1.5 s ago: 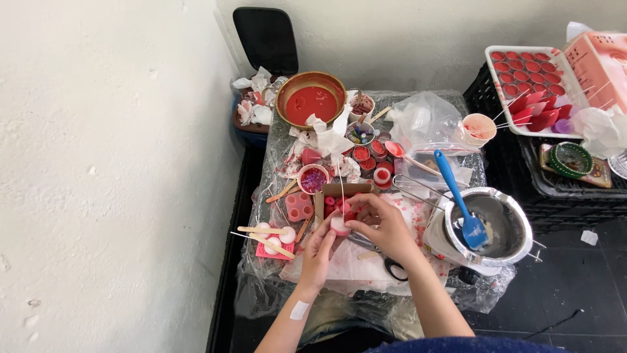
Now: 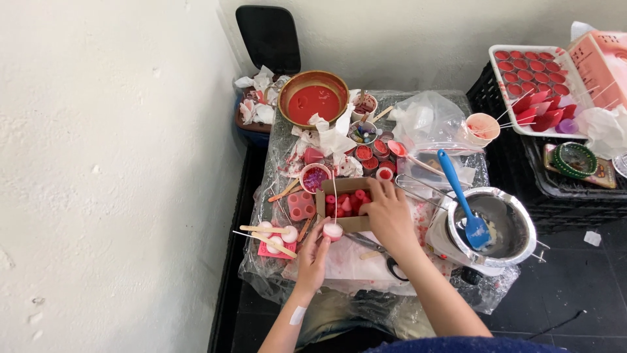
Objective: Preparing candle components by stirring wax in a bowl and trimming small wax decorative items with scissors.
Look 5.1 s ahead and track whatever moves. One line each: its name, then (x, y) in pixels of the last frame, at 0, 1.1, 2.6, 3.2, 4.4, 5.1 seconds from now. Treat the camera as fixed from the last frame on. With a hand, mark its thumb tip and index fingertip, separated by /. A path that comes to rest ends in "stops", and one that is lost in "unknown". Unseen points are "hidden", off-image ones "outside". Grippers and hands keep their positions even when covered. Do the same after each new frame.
pale pink candle with long wick: (332, 231) (331, 233) (358, 236) (338, 244) stops
small red wax berry: hidden (364, 209) (373, 216) (379, 230) hidden (439, 195)
blue silicone spatula: (463, 201) (463, 201) (463, 201) (463, 201) (468, 180) (532, 236)
left hand: (328, 238)/(328, 220) (327, 240)/(330, 221) (357, 243)/(355, 222) (347, 255)/(332, 237) (454, 197)/(446, 182) (456, 210)/(435, 198)
right hand: (369, 215)/(362, 212) (362, 217)/(365, 202) (371, 220)/(376, 215) (385, 230)/(385, 224) (461, 178)/(477, 169) (536, 234)/(540, 235)

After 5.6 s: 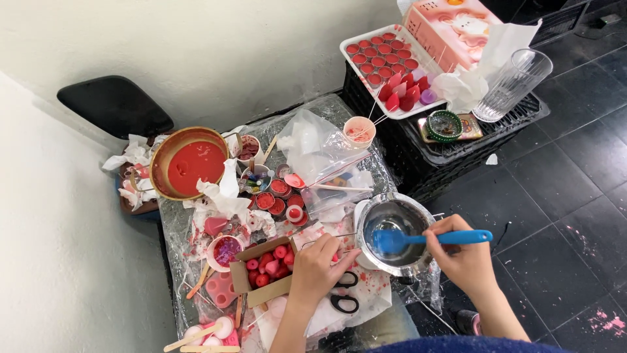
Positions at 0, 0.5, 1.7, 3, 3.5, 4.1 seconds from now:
small red wax berry: (335, 258) (341, 284) hidden hidden (324, 268) (324, 268)
blue silicone spatula: (428, 238) (443, 239) (448, 234) (435, 223) (444, 231) (443, 233)
left hand: (358, 253)/(336, 253) (346, 292)/(343, 276) (355, 255)/(345, 227) (356, 267)/(349, 243) (398, 307)/(405, 289) (396, 307)/(402, 290)
right hand: (432, 231)/(438, 233) (439, 239)/(444, 236) (439, 234)/(449, 229) (427, 223)/(436, 218) (435, 229)/(445, 223) (437, 231)/(447, 225)

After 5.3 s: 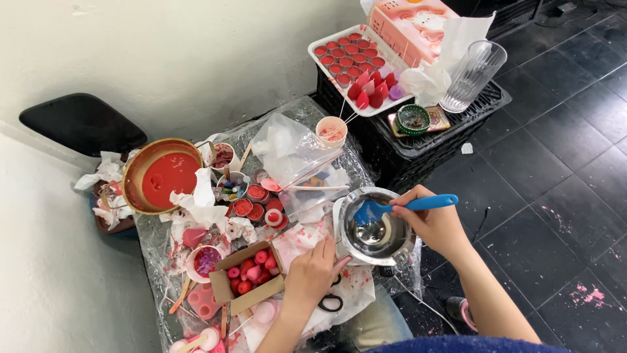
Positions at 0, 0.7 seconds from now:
blue silicone spatula: (404, 206) (393, 218)
right hand: (396, 209)/(399, 206) (390, 225)/(391, 221)

